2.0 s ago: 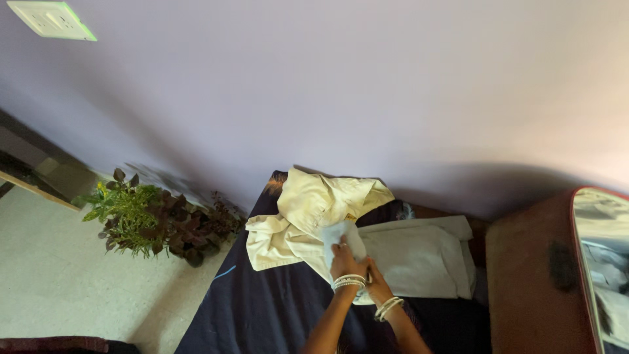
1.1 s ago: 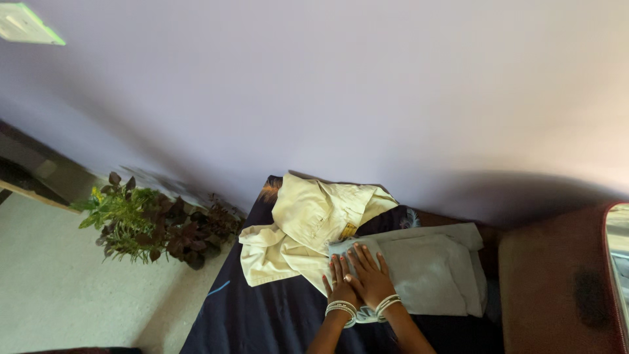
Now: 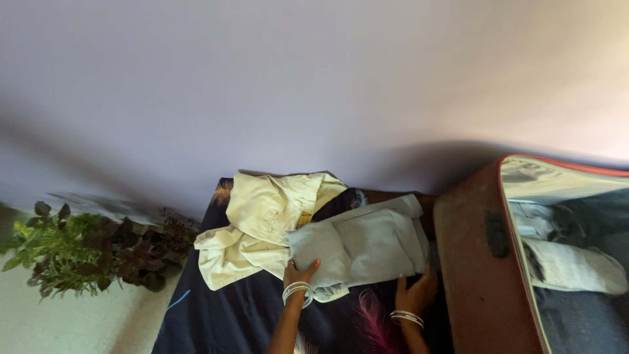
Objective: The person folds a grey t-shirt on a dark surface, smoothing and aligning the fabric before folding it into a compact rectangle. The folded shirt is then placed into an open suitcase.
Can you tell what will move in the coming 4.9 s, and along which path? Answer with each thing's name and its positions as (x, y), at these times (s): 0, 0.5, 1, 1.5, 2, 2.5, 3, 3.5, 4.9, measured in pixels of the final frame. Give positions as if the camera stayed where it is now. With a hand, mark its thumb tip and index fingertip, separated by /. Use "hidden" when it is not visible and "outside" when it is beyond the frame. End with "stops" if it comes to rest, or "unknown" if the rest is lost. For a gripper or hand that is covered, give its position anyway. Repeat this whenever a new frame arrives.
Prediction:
grey t-shirt: (359, 248) (354, 245) (331, 293) (328, 301) stops
left hand: (319, 263)/(297, 260) (314, 256)/(292, 246) (279, 309)/(252, 299) (312, 324)/(292, 284) (313, 324)/(292, 285) (313, 324)/(292, 285) (314, 323)/(293, 283) (312, 321)/(291, 283) (290, 319)/(277, 279)
right hand: (402, 274)/(427, 263) (404, 246)/(413, 239) (387, 311)/(407, 308) (368, 305)/(374, 286) (347, 292)/(358, 262) (379, 262)/(379, 248) (381, 258)/(384, 257) (318, 300)/(324, 272) (280, 321)/(287, 287)

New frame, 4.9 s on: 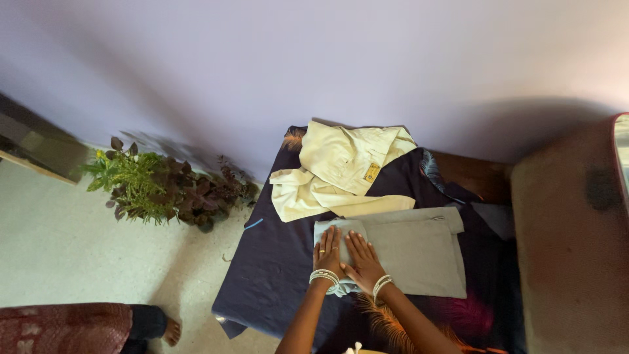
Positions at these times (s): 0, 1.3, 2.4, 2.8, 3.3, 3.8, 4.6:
left hand: (346, 267)/(337, 228) (352, 270)/(344, 237) (351, 289)/(341, 242) (352, 287)/(340, 242) (349, 283)/(338, 228) (349, 284)/(337, 228) (418, 306)/(413, 266)
right hand: (342, 265)/(347, 236) (347, 268)/(352, 240) (350, 283)/(356, 252) (353, 279)/(356, 250) (338, 268)/(344, 231) (339, 269)/(345, 231) (435, 280)/(459, 261)

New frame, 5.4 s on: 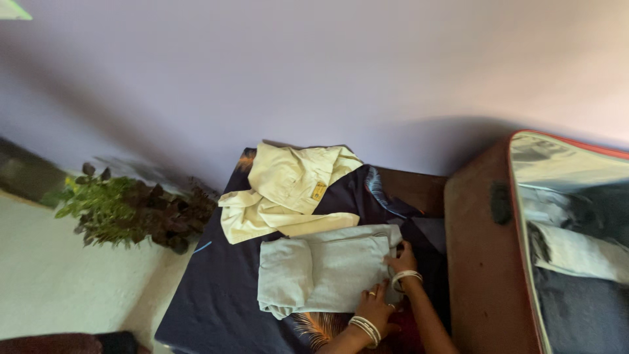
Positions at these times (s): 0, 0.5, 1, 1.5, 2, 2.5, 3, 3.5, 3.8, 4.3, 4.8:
grey t-shirt: (330, 269) (328, 270) (313, 269) (313, 271) (310, 269) (309, 270) (309, 270) (309, 270) (309, 270) (310, 271) (314, 270)
left hand: (399, 328)/(397, 308) (384, 302)/(378, 290) (338, 297)/(336, 286) (329, 312)/(323, 293) (336, 297)/(328, 272) (346, 323)/(332, 279) (345, 323)/(332, 283) (344, 321)/(333, 276) (344, 323)/(333, 276) (335, 319)/(334, 276) (303, 269)/(298, 256)
right hand: (383, 259)/(400, 242) (376, 251)/(394, 237) (339, 250)/(352, 223) (324, 260)/(330, 234) (328, 257)/(322, 238) (324, 255)/(322, 234) (312, 254)/(307, 233) (324, 253)/(333, 229) (331, 264)/(332, 241) (341, 292)/(351, 265) (340, 274)/(351, 257)

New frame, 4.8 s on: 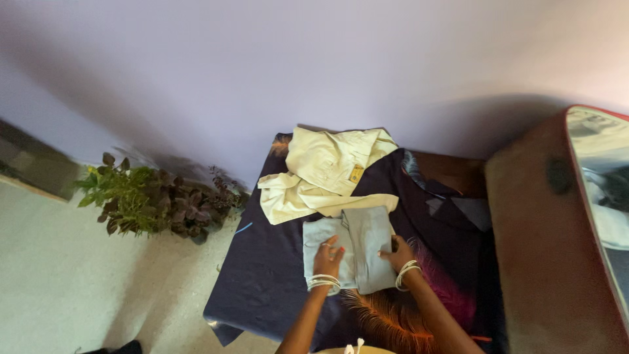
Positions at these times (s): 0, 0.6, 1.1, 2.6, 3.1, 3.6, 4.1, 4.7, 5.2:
grey t-shirt: (350, 252) (330, 246) (333, 251) (330, 250) (327, 250) (331, 250) (331, 250) (331, 252) (347, 239)
left hand: (344, 250)/(336, 237) (323, 236)/(330, 245) (326, 239)/(328, 244) (335, 282)/(328, 231) (334, 292)/(327, 231) (338, 291)/(324, 235) (342, 287)/(323, 231) (340, 288)/(323, 230) (340, 267)/(310, 231)
right hand: (379, 254)/(387, 238) (331, 255)/(329, 231) (324, 270)/(322, 249) (344, 310)/(331, 295) (320, 252)/(327, 227) (323, 234)/(318, 216) (324, 227)/(319, 213) (337, 245)/(348, 238) (339, 231)/(358, 215)

